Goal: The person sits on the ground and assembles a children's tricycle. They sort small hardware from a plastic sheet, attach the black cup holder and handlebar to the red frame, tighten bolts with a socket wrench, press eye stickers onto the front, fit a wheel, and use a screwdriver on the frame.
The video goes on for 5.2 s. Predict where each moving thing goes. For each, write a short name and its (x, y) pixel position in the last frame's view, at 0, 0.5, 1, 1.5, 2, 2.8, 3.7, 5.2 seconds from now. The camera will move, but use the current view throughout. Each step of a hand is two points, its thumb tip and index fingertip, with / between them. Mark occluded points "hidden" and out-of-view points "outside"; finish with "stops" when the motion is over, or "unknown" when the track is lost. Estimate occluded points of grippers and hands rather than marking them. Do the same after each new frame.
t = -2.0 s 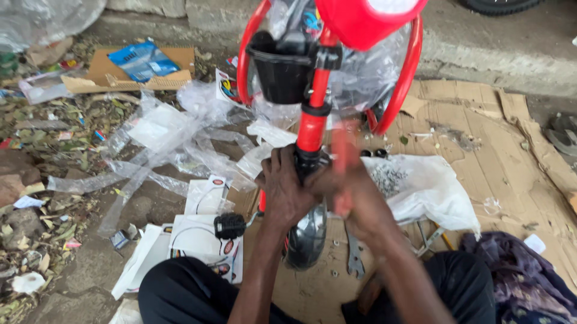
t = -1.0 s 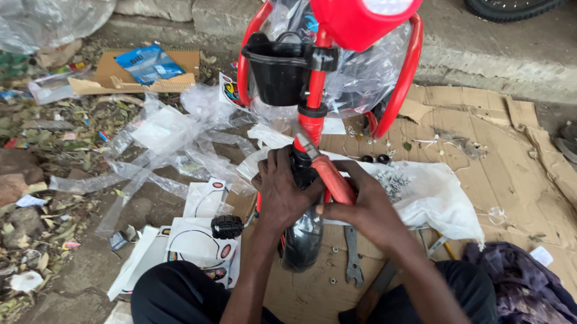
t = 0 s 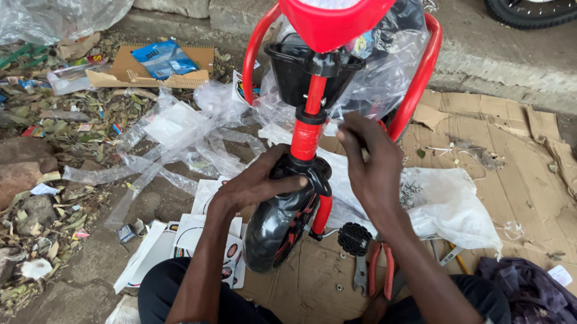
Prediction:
red children's tricycle: (306, 140) (307, 140) (310, 141) (315, 133) (299, 173) (339, 140) (350, 146) (378, 141)
small metal nut: (339, 287) (339, 287) (339, 287) (339, 287) (339, 287) hidden hidden (405, 112)
left hand: (307, 185)/(301, 154) (320, 185)/(316, 165) (321, 188)/(318, 168) (330, 174)/(299, 157) (267, 166)/(271, 162) (352, 187)/(324, 204) (331, 111)/(339, 133) (396, 146)/(389, 108)
right hand: (343, 136)/(349, 125) (332, 109)/(325, 96) (329, 109)/(324, 96) (360, 117)/(355, 114) (353, 286)/(347, 272) (363, 277)/(362, 265) (403, 203)/(399, 201) (403, 125)/(406, 110)

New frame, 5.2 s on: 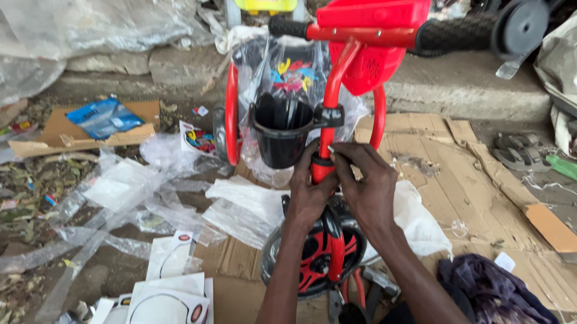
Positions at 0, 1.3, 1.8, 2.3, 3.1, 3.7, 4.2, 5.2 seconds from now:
right hand: (338, 157)/(336, 144) (358, 165)/(346, 144) (358, 168)/(344, 145) (352, 167)/(343, 140) (328, 148)/(338, 147) (325, 144)/(335, 146) stops

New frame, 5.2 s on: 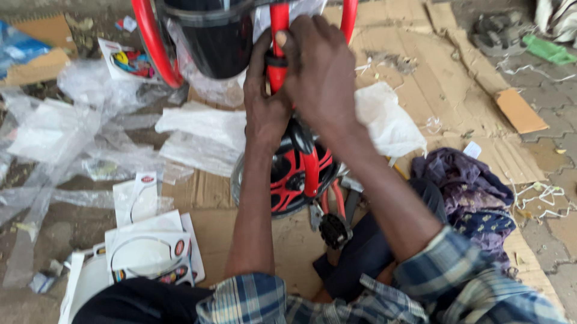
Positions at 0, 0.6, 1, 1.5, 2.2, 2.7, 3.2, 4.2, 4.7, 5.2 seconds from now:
red children's tricycle: (277, 76) (271, 128) (215, 118) (230, 94) (281, 74) (282, 73) (284, 73) stops
Y-shaped socket wrench: hidden (376, 179) (377, 179) (377, 165) (395, 86) (379, 63) (347, 56) (343, 61) (331, 62) (335, 72)
left hand: (301, 72)/(274, 28) (259, 90)/(247, 90) (202, 81)/(183, 82) (247, 62)/(228, 49) (306, 48)/(288, 33) (308, 46)/(289, 31) (311, 47)/(296, 32) (313, 52)/(293, 33) (316, 45)/(293, 29) (308, 42)/(289, 25)
right hand: (286, 35)/(295, 37) (380, 175)/(380, 176) (386, 176)/(378, 167) (377, 171)/(384, 165) (387, 99)/(385, 89) (378, 62)/(377, 48) (368, 74)/(354, 57) (359, 46)/(348, 48) (342, 82)/(354, 70) (352, 74)/(371, 58)

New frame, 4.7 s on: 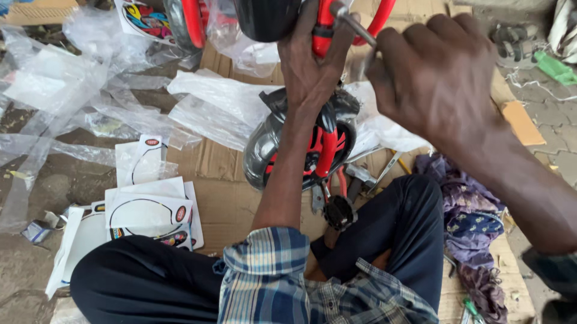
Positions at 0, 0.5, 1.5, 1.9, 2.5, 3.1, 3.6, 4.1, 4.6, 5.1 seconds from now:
Y-shaped socket wrench: (370, 40) (378, 48) (377, 41) (366, 39) (376, 34) (379, 49) (362, 39) (382, 40) (369, 53) (360, 35)
left hand: (354, 21)/(334, 1) (347, 17)/outside (349, 20)/(332, 1) (347, 17)/outside (346, 20)/(334, 7) (348, 20)/(336, 5) (346, 24)/(330, 4) (344, 21)/(330, 2) (338, 20)/(324, 1) (350, 26)/(329, 3)
right hand: (376, 63)/(391, 52) (397, 52)/(413, 41) (400, 49)/(430, 14) (399, 57)/(366, 30) (371, 47)/(368, 47) (398, 49)/(364, 30) (370, 44)/(372, 29) (376, 59)/(397, 4) (379, 41)/(370, 34) (364, 28)/(378, 39)

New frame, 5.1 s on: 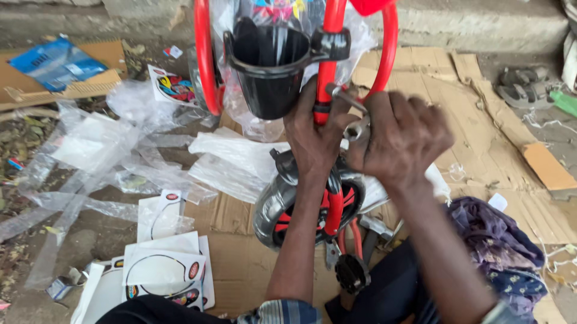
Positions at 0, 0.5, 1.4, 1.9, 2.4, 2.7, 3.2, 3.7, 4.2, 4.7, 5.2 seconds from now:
red children's tricycle: (321, 118) (319, 117) (321, 119) (321, 120) (318, 119) (317, 117) (317, 118) (318, 127) (316, 128) (299, 160) (243, 132)
Y-shaped socket wrench: (356, 112) (371, 110) (368, 113) (367, 119) (356, 117) (356, 114) (434, 162) (430, 213) stops
black plastic cup holder: (269, 72) (269, 72) (269, 72) (269, 72) (269, 72) (269, 72) (269, 72) (269, 72) (259, 71) (314, 107) (252, 75)
left hand: (349, 98)/(329, 80) (343, 95)/(328, 78) (344, 95)/(331, 79) (344, 93)/(330, 80) (341, 93)/(326, 81) (341, 94)/(326, 83) (345, 96)/(328, 91) (275, 130)/(263, 116) (215, 12)/(254, 23) (318, 109)/(278, 82) (251, 179)/(210, 168)
right hand: (359, 106)/(375, 111) (397, 105)/(389, 85) (378, 103)/(394, 80) (369, 121)/(394, 124) (357, 123)/(372, 132) (344, 122)/(365, 116) (413, 164)/(421, 163) (384, 195)/(383, 189) (330, 238)/(320, 222) (268, 241)/(278, 229) (296, 233)/(313, 209)

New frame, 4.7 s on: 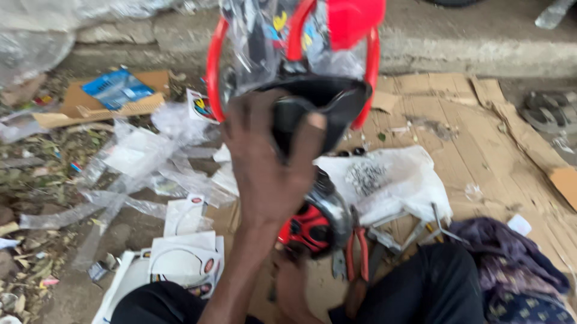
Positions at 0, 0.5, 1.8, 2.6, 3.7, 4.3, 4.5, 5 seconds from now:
red children's tricycle: (302, 162) (256, 138) (302, 140) (305, 152) (304, 141) (301, 138) (303, 143) (301, 155)
black plastic cup holder: (311, 115) (267, 93) (282, 97) (293, 113) (298, 116) (308, 113) (311, 118) (304, 127)
left hand: (307, 112)/(278, 92) (263, 181)/(229, 171) (270, 154)/(283, 185) (273, 165)/(288, 191) (265, 162)/(279, 167) (238, 77)/(270, 74) (253, 70)/(288, 92) (243, 86)/(274, 114)
right hand: (278, 245)/(288, 236) (304, 239)/(322, 217) (283, 99)/(305, 84) (316, 95)/(331, 121) (278, 126)/(302, 108) (391, 44)/(352, 62) (373, 65)/(359, 112) (368, 90)/(361, 126)

